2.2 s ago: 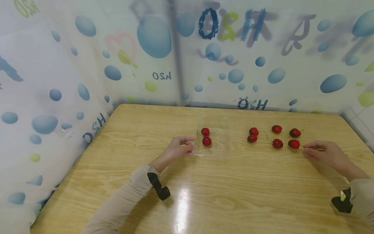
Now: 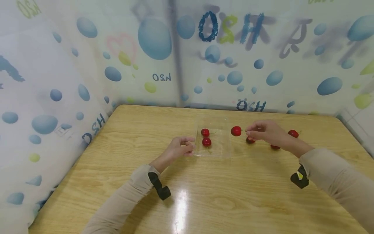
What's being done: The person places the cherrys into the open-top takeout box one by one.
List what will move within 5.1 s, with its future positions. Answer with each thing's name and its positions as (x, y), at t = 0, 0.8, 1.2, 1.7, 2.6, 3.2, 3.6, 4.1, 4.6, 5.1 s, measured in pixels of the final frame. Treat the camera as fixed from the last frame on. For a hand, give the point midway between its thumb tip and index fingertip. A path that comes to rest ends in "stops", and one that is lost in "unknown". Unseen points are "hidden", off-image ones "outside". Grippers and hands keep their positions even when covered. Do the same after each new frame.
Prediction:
red cherry with stem: (236, 131) (217, 127) (212, 128) (208, 126) (205, 122) (206, 125) (208, 127) (209, 127) (211, 129) (211, 129)
right hand: (244, 133) (224, 127) (219, 126) (214, 124) (210, 123) (210, 126) (211, 126) (211, 124) (211, 122) (212, 119)

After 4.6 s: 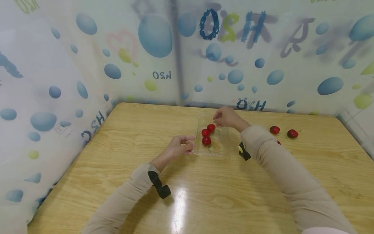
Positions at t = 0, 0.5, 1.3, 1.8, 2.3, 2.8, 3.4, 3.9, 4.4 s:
right hand: (211, 121) (212, 118) (239, 104) (264, 107) (283, 110) (294, 118) (294, 127) (298, 130) (296, 131)

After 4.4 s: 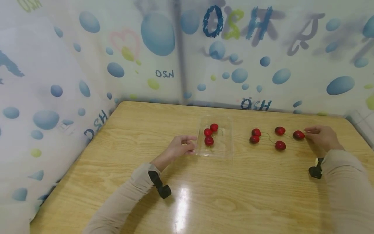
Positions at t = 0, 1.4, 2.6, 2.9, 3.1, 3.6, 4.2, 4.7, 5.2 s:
red cherry with stem: (299, 135) (300, 134) (298, 131) (295, 129) (294, 127) (283, 123) (269, 126) (252, 130) (238, 127)
right hand: (302, 132) (307, 136) (305, 135) (302, 133) (301, 131) (289, 128) (275, 130) (257, 134) (245, 131)

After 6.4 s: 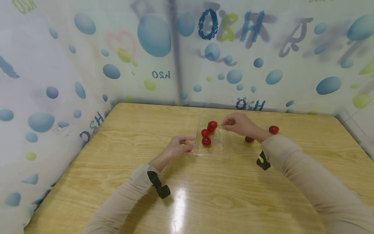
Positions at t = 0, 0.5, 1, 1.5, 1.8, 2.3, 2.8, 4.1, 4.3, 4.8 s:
red cherry with stem: (213, 125) (210, 126) (207, 124) (204, 126) stops
right hand: (220, 127) (216, 127) (212, 124) (208, 127) (207, 129) (206, 130) (207, 128) (216, 126) (221, 124) (244, 122)

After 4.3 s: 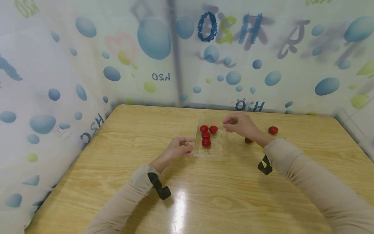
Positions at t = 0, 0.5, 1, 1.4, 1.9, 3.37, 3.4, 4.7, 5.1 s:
red cherry with stem: (273, 131) (273, 131) (273, 131) (273, 131) (273, 131) (273, 130) (273, 130) (271, 124) (268, 123)
right hand: (220, 125) (243, 123) (258, 123) (271, 125) (278, 128) (278, 137) (278, 137) (276, 129) (274, 127)

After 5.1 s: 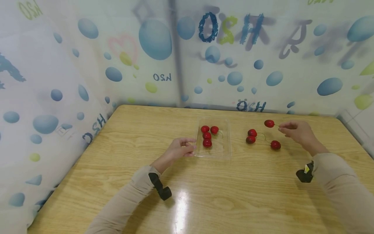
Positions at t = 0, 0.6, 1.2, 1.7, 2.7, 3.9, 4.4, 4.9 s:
red cherry with stem: (269, 124) (261, 119) (237, 126) (223, 130) (212, 130) (204, 128) stops
right hand: (276, 127) (269, 123) (247, 128) (231, 130) (217, 130) (209, 127) (206, 129) (205, 130)

